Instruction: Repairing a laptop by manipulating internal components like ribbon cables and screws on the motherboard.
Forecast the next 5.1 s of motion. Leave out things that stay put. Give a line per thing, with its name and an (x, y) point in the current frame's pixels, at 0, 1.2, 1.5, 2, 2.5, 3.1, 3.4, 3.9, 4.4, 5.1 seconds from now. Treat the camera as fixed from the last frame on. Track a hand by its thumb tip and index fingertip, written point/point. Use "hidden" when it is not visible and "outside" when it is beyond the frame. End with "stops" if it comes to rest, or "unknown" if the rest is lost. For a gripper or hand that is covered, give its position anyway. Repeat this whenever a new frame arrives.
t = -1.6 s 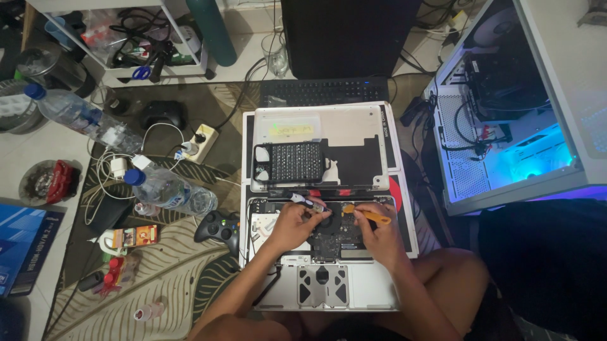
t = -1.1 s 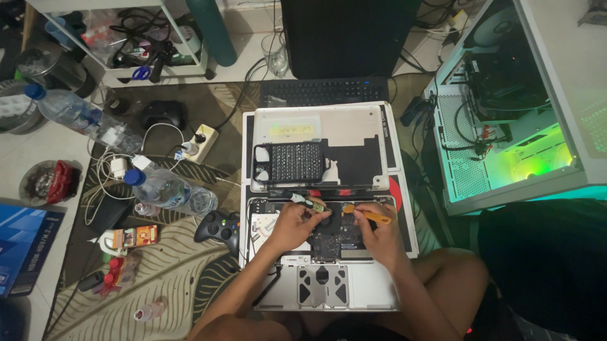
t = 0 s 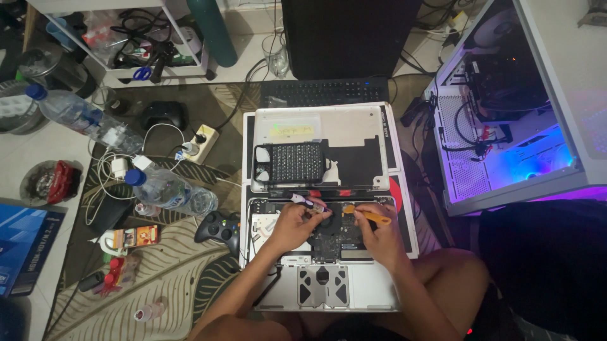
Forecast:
left hand: (325, 218)/(317, 224) (322, 218)/(321, 213) (325, 217)/(323, 216) (327, 216)/(320, 222) (323, 218)/(313, 227) (326, 216)/(325, 211) (325, 216)/(324, 213) (324, 216)/(318, 221) (326, 215)/(317, 224) (326, 216)/(324, 214)
right hand: (357, 214)/(356, 211) (358, 212)/(355, 210) (358, 214)/(356, 214) (356, 215)/(358, 218) (355, 214)/(359, 217) (357, 214)/(356, 222) (358, 213)/(358, 221) (357, 216)/(358, 225) (355, 215)/(356, 223) (356, 212)/(355, 216)

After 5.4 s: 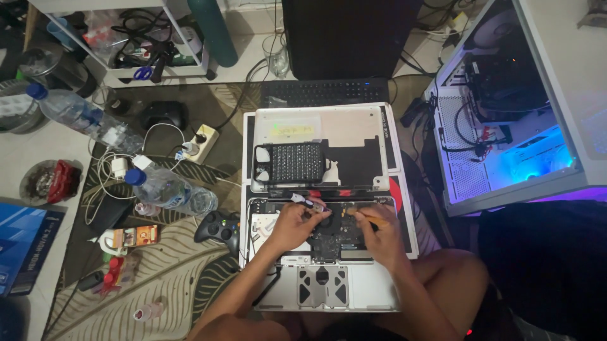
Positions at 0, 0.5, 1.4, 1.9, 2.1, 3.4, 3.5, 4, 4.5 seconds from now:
small USB light on a cable: (309, 202) (309, 202) (309, 202) (310, 203) (309, 205) (302, 188) (303, 192) (309, 190) (310, 194)
left hand: (326, 217)/(320, 223) (322, 218)/(311, 228) (325, 218)/(323, 215) (326, 218)/(321, 220) (329, 217)/(326, 218) (326, 192)/(320, 189) (323, 195)/(317, 190) (327, 196)/(324, 191) (333, 200)/(328, 194)
right hand: (356, 214)/(357, 219) (357, 214)/(357, 219) (357, 214)/(355, 219) (359, 214)/(359, 223) (360, 213)/(359, 224) (369, 210)/(364, 222) (370, 210)/(365, 225) (367, 204)/(363, 219) (369, 209)/(364, 220)

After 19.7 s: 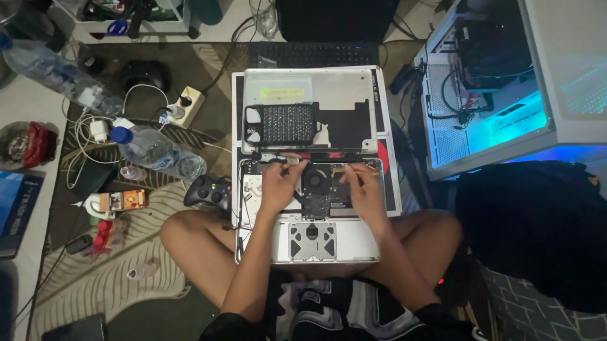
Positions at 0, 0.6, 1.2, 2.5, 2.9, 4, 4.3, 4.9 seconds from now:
small orange-handled brush: (355, 170) (353, 174) (364, 175) (385, 175) (386, 175) (384, 175) stops
right hand: (347, 169)/(342, 177) (348, 169)/(341, 180) (357, 170)/(351, 182) (382, 164)/(373, 175) (382, 166)/(373, 176) (380, 162)/(371, 176) (379, 163)/(368, 177) (375, 166)/(368, 180)

